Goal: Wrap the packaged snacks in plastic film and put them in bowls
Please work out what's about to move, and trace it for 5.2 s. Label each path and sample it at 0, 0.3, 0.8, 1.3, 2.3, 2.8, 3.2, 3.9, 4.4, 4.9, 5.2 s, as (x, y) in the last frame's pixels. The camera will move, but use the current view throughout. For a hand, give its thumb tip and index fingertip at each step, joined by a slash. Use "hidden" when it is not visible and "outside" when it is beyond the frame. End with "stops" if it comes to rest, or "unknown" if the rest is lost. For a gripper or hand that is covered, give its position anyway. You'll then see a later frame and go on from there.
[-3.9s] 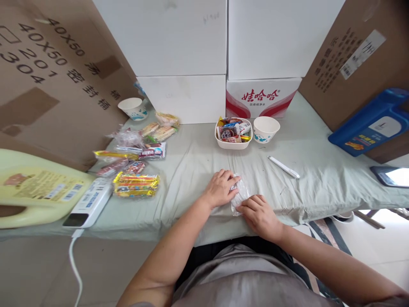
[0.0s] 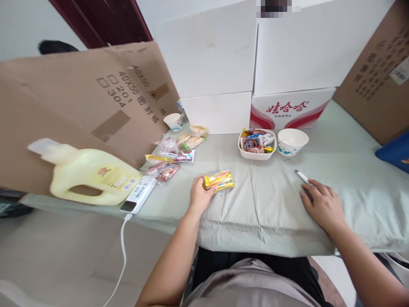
clear plastic film: (219, 182) (265, 199) (255, 201) (256, 202) (265, 222) (262, 215) (269, 210) (269, 210) (269, 210) (269, 214) (252, 211)
bundle of yellow snack sticks: (219, 181) (260, 203) (253, 203) (254, 203) (258, 206) (234, 199) (252, 141) (262, 137) (262, 142) stops
white utility knife: (308, 183) (310, 184) (267, 204) (315, 198) (325, 203) stops
left hand: (214, 186)/(209, 179) (250, 207)/(254, 205) (250, 211)/(243, 188) (232, 190)/(234, 188) (257, 222)/(259, 208) (229, 206)/(239, 186) (248, 151)/(251, 131) (272, 148)/(270, 134) (269, 178)/(266, 177) (239, 194)/(240, 184) (230, 186)/(230, 173)
right hand: (303, 192)/(303, 186) (306, 192)/(307, 182) (272, 209)/(261, 202) (321, 201)/(313, 197) (274, 215)/(265, 205) (276, 196)/(271, 189) (276, 196)/(271, 189) (275, 197)/(271, 189) (275, 197)/(272, 188) (274, 188)/(270, 179) (269, 193)/(270, 178)

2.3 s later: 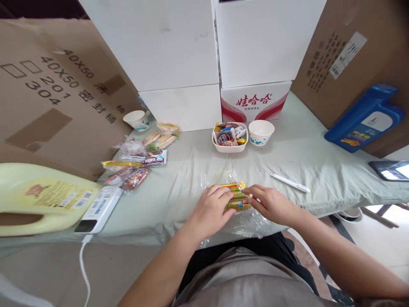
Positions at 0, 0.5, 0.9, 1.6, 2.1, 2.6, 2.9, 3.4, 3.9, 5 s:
clear plastic film: (234, 210) (233, 204) (239, 198) (239, 198) (239, 198) (239, 202) (227, 202) (227, 201) (225, 198) (222, 180)
bundle of yellow snack sticks: (235, 197) (213, 195) (224, 135) (234, 131) (234, 135) stops
left hand: (235, 213)/(236, 198) (208, 203)/(216, 181) (221, 146)/(221, 125) (244, 140)/(242, 127) (243, 169)/(241, 169) (217, 188)/(218, 179) (208, 183)/(207, 170) (206, 188)/(206, 175) (188, 226)/(197, 224) (192, 179)/(192, 184)
right hand: (249, 202)/(241, 194) (251, 185)/(247, 180) (251, 185)/(247, 179) (250, 186)/(247, 179) (251, 185)/(247, 178) (247, 177)/(244, 170) (246, 183)/(246, 169) (247, 202)/(243, 182) (262, 220)/(251, 218) (257, 171)/(253, 167)

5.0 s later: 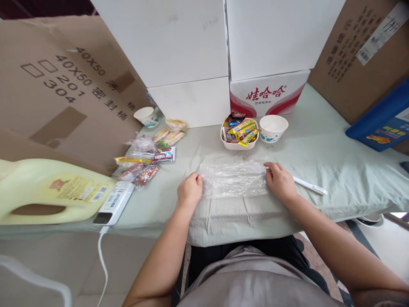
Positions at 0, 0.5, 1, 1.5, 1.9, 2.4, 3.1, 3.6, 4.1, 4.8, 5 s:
clear plastic film: (233, 180) (233, 179) (235, 179) (231, 181) (236, 180) (233, 178) (236, 177) (238, 183) (258, 200) (243, 178) (244, 178)
left hand: (201, 176)/(200, 181) (203, 168)/(202, 166) (238, 193)/(235, 172) (202, 189)/(196, 173) (199, 200)/(206, 201) (199, 176)/(200, 174) (230, 181)/(230, 167) (217, 189)/(216, 179) (243, 214)/(259, 205) (243, 207)/(249, 190) (241, 193)/(243, 181)
right hand: (268, 170)/(263, 165) (265, 173)/(262, 168) (253, 173)/(252, 163) (256, 187)/(260, 168) (272, 194)/(266, 194) (265, 170)/(264, 170) (237, 188)/(236, 170) (262, 210)/(265, 184) (282, 227)/(273, 227) (241, 165)/(241, 166) (241, 166)/(242, 166)

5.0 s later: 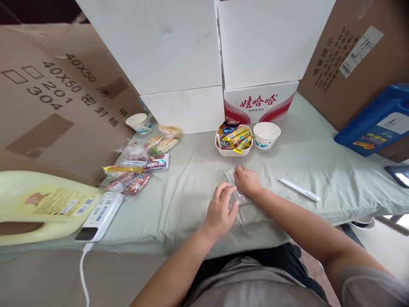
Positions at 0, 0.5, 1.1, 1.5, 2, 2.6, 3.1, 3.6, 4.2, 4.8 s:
clear plastic film: (238, 188) (243, 186) (243, 197) (244, 204) (238, 191) (242, 192) (258, 152) hidden hidden hidden
white paper cup with teal pattern: (267, 136) (267, 136) (267, 136) (267, 136) (267, 136) (267, 136) (267, 136) (262, 134) (309, 120) (300, 87)
left hand: (236, 201)/(238, 189) (233, 187)/(235, 186) (240, 194)/(245, 189) (238, 193)/(244, 188) (231, 187)/(239, 181) (238, 195)/(238, 191) (231, 191)/(236, 190) stops
right hand: (236, 172)/(237, 173) (249, 164)/(252, 160) (248, 227)/(242, 209) (248, 220)/(241, 220) (241, 186)/(242, 186) (247, 189)/(241, 184) (262, 155)/(255, 157) (254, 133)/(257, 135) (315, 127)/(315, 125) (250, 155)/(248, 151)

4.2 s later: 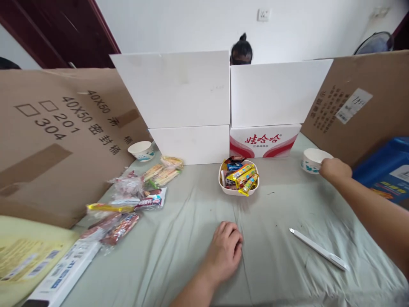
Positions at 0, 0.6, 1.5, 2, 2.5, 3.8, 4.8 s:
bundle of yellow snack sticks: (244, 177) (244, 177) (291, 155) (312, 146) stops
white paper cup with teal pattern: (316, 161) (309, 130) stops
white bowl of snacks: (239, 179) (238, 179) (287, 159) (310, 149) stops
film-wrapped yellow cake packet: (172, 162) (172, 162) (172, 162) (172, 162) (172, 164) (135, 238) (135, 238)
white paper cup with teal pattern: (142, 151) (142, 151) (142, 151) (142, 151) (142, 151) (142, 151) (125, 168)
left hand: (235, 245)/(242, 244) (235, 242)/(241, 243) (237, 244)/(243, 244) (242, 247)/(244, 245) (190, 178)/(194, 175) (130, 209)/(134, 202) (121, 181)/(122, 181)
right hand: (322, 167)/(321, 165) (256, 194)/(254, 189) unknown

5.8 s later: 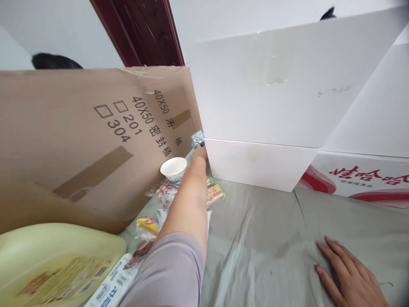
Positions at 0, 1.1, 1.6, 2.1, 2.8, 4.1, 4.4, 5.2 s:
clear plastic bowl: hidden (203, 186) outside outside outside outside outside outside
bunch of blue snack packets: hidden (205, 173) (304, 296) outside outside (201, 255) (199, 261) (201, 271)
small light blue snack pack: hidden hidden hidden hidden hidden outside outside (312, 306)
right hand: (319, 269)/(318, 246) (317, 260)/(316, 240) outside/(323, 278) outside/(317, 299) outside outside/(305, 264) outside/(315, 273) outside/(324, 285)

